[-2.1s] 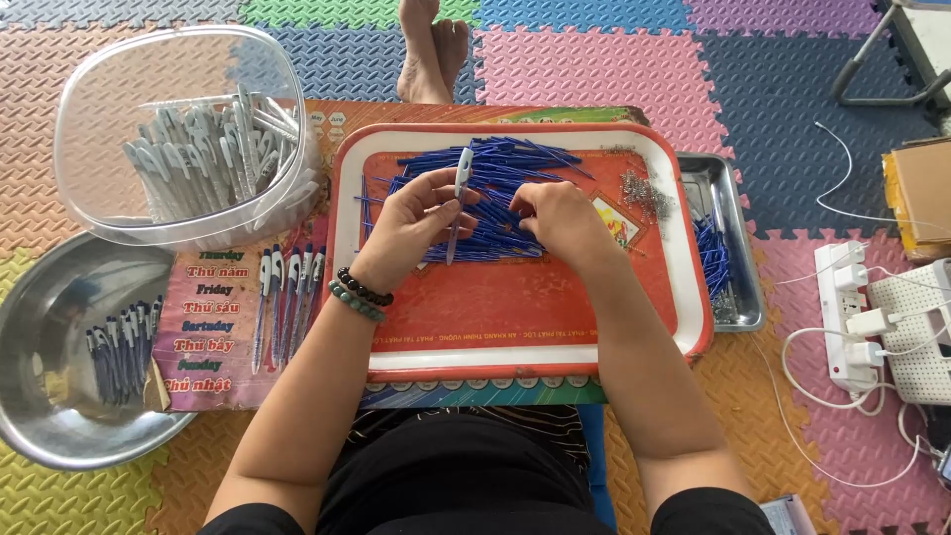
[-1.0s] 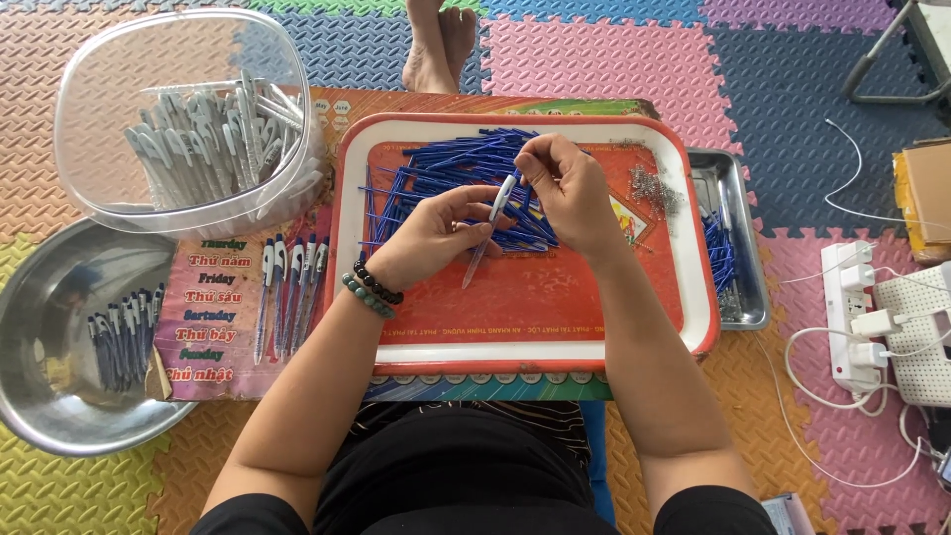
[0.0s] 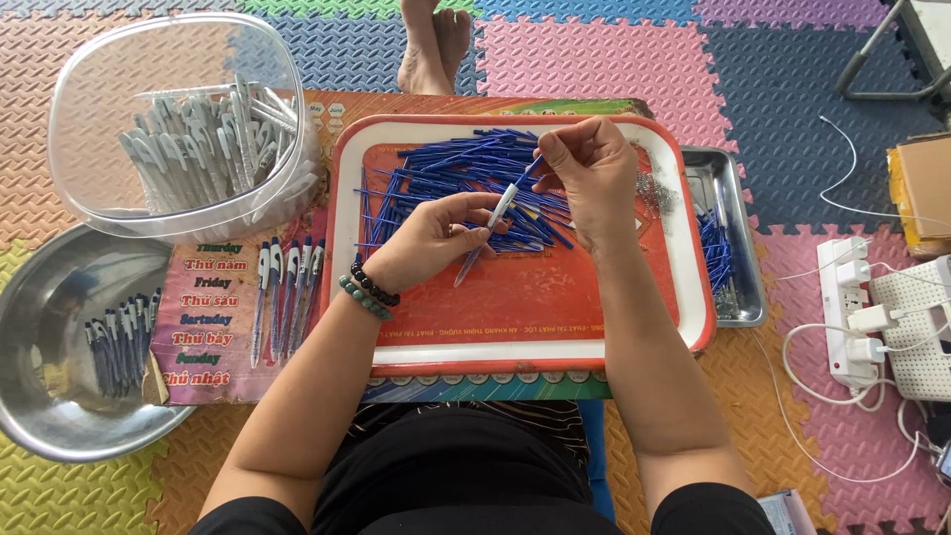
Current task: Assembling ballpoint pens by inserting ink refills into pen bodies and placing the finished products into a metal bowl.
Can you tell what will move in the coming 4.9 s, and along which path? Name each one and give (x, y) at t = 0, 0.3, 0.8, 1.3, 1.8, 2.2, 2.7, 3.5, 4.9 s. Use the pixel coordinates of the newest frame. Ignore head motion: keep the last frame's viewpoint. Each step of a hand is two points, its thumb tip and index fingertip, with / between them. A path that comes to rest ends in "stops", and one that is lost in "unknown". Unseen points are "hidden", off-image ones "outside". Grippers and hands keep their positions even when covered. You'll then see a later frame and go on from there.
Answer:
clear pen body with white clip: (487, 232) (487, 232) (483, 210) (482, 205) (484, 206) (485, 210) (485, 212) (481, 202) (285, 299)
left hand: (480, 232)/(499, 199) (481, 232)/(502, 197) (473, 218)/(491, 189) (469, 214)/(487, 189) (470, 219)/(487, 192) (472, 221)/(488, 194) (474, 224)/(491, 197) (472, 214)/(486, 186) (225, 131)/(225, 121)
right hand: (545, 133)/(556, 138) (544, 136)/(554, 140) (535, 144)/(535, 145) (522, 163)/(519, 167) (518, 166)/(519, 182) (518, 168)/(517, 186) (519, 165)/(523, 196) (574, 137)/(572, 140) (556, 202)/(553, 191)

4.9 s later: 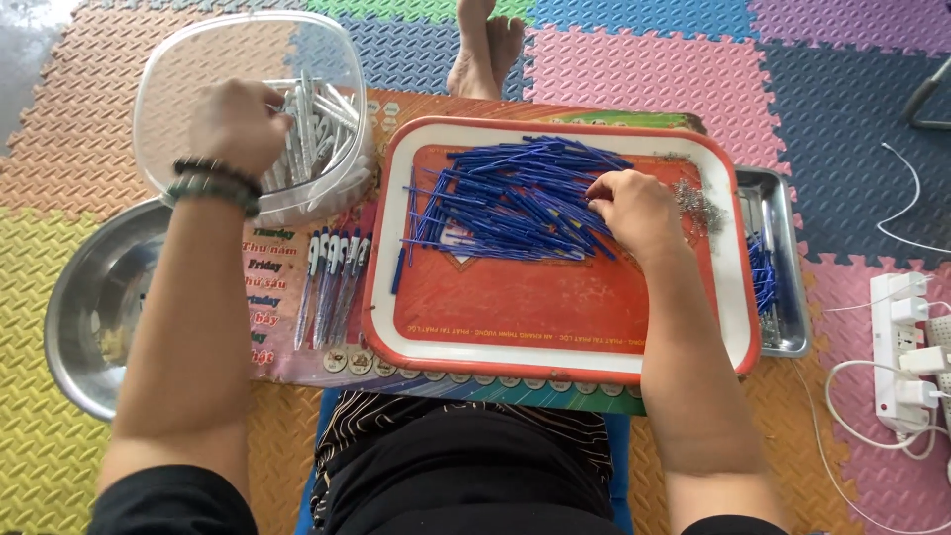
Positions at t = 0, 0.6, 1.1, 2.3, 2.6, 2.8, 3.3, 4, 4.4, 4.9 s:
clear pen body with white clip: hidden (274, 60) (532, 201) (464, 159) (465, 161) (471, 165) (518, 207) (526, 207) (502, 186) (521, 214)
blue ink refill: hidden hidden hidden hidden hidden (545, 245) (612, 127) (559, 156) hidden hidden
left hand: (281, 120)/(282, 110) (263, 112)/(252, 113) (528, 228)/(537, 180) (470, 173)/(466, 137) (470, 173)/(465, 138) (475, 177)/(472, 141) (515, 229)/(521, 194) (519, 228)/(526, 191) (504, 207)/(506, 174) (520, 236)/(527, 207)
right hand: (597, 207)/(595, 196) (585, 182)/(576, 165) (600, 146)/(618, 137) (548, 223)/(547, 220) (548, 239)/(546, 228) (549, 235)/(550, 230) (600, 144)/(630, 108) (566, 155)/(562, 142) (528, 211)/(522, 198) (552, 164)/(555, 156)

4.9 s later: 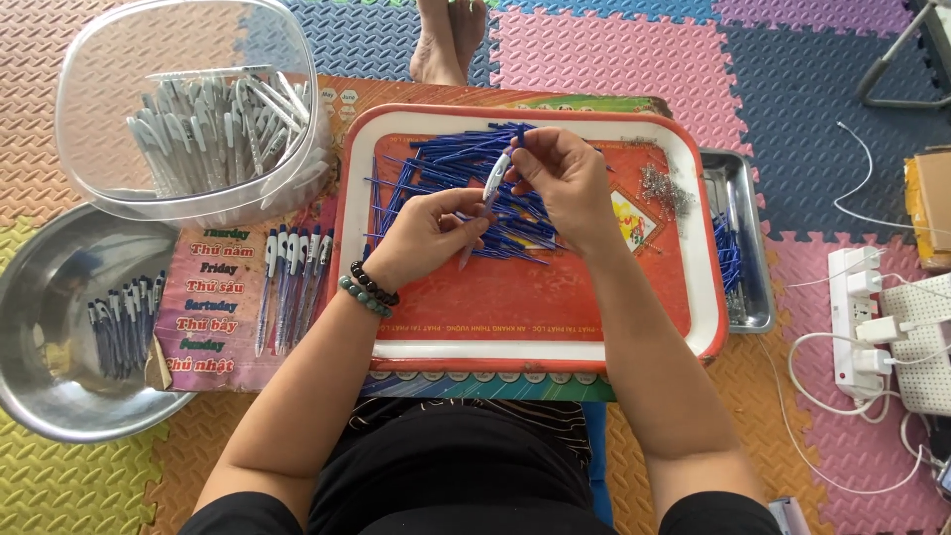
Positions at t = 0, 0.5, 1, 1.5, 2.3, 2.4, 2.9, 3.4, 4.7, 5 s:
blue pen plunger: (520, 138) (521, 138) (553, 134) (537, 146) hidden hidden hidden hidden hidden hidden
right hand: (512, 153)/(515, 144) (514, 151)/(521, 142) (548, 133)/(559, 113) (531, 147)/(548, 116) (526, 155)/(523, 157) (525, 156)/(523, 164) (524, 157)/(534, 180) (527, 158)/(539, 184) (527, 151)/(538, 199) (527, 156)/(531, 191)

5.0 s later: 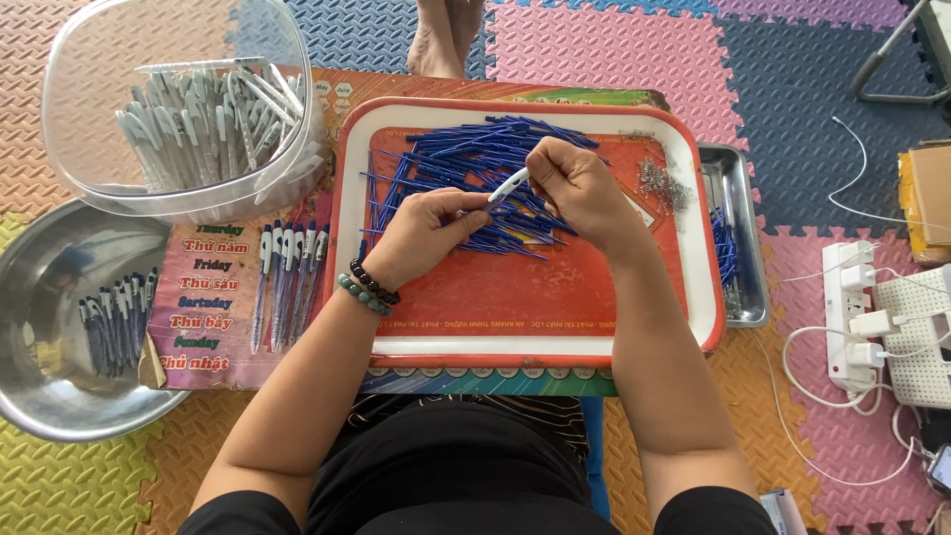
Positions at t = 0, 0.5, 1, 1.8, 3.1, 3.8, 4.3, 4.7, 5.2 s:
clear pen body with white clip: (490, 201) (494, 207) (496, 205) (310, 245) hidden hidden hidden hidden hidden
clear pen body with white clip: hidden hidden hidden hidden (206, 3) (489, 196) (479, 197) (428, 151) (435, 156)
left hand: (478, 218)/(491, 199) (483, 222)/(496, 203) (483, 222)/(497, 202) (309, 270)/(302, 248) (212, 50)/(211, 8) (483, 226)/(488, 181) (477, 221)/(481, 180) (439, 174)/(436, 143) (446, 181)/(438, 150)
right hand: (529, 150)/(533, 186) (530, 164)/(539, 199) (531, 158)/(538, 196) (640, 172)/(647, 170) (580, 147)/(581, 127) (525, 143)/(536, 134) (514, 162)/(514, 147) (479, 231)/(480, 224) (465, 242)/(472, 231)

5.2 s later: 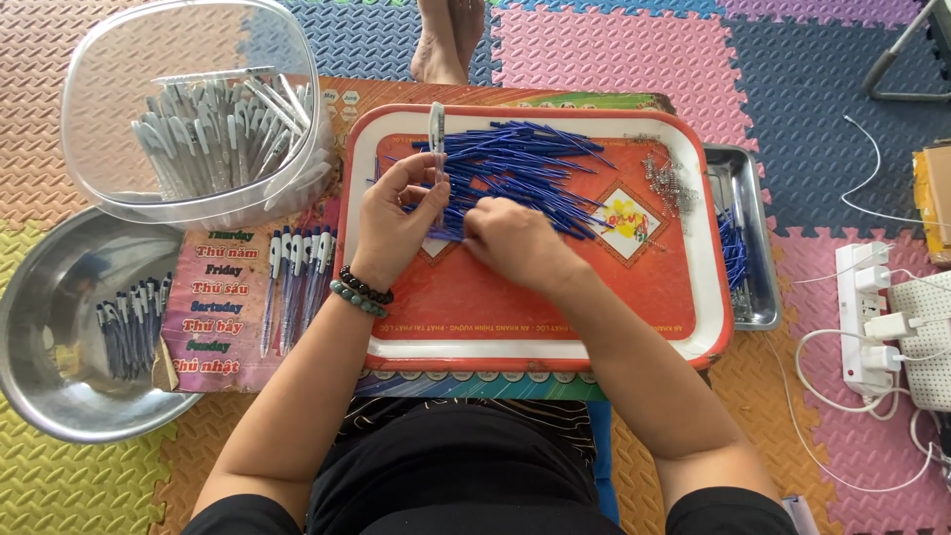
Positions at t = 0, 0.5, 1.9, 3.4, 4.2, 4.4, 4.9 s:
clear pen body with white clip: (438, 160) (484, 200) (484, 204) (489, 209) stops
left hand: (450, 185)/(442, 154) (474, 233)/(483, 196) (478, 230)/(484, 198) (479, 230)/(489, 201) stops
right hand: (469, 246)/(476, 235) (570, 120)/(574, 101) (554, 135)/(559, 123) (542, 145)/(541, 137) (527, 159)/(538, 178) stops

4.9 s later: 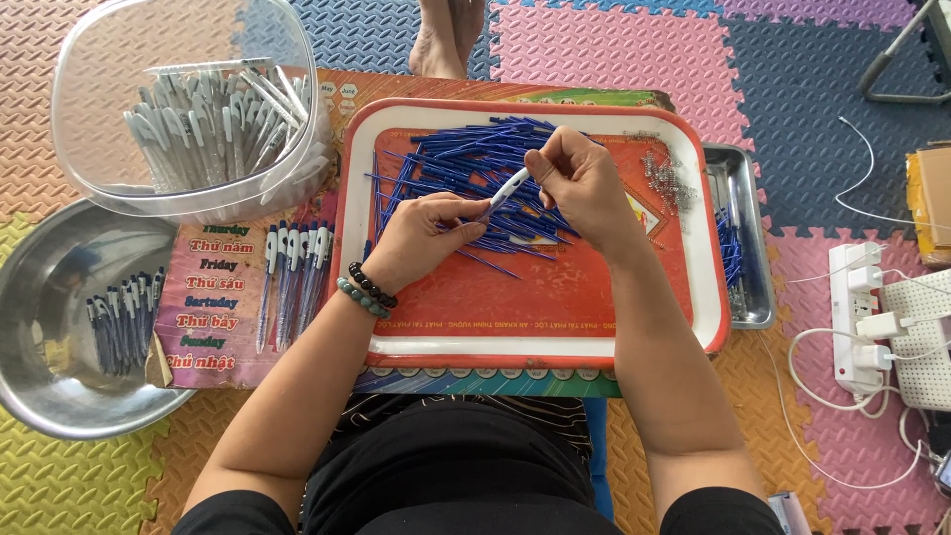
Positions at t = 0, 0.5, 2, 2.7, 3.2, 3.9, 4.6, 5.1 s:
clear pen body with white clip: (492, 204) (496, 206) (251, 286) stops
clear pen body with white clip: hidden hidden hidden hidden hidden (414, 72) (478, 160) (510, 179)
left hand: (479, 228)/(490, 203) (484, 232)/(495, 206) (235, 265)/(228, 260) (275, 120)/(287, 104) (229, 113)/(276, 92) (389, 87)/(384, 69) (443, 163)/(446, 156) (491, 206)/(486, 183)
right hand: (525, 151)/(536, 173) (527, 154)/(541, 196) (637, 218)/(646, 218) (622, 174)/(621, 160) (615, 156)/(611, 145) (592, 127)/(601, 115) (564, 134)/(573, 125) (563, 131)/(565, 132)

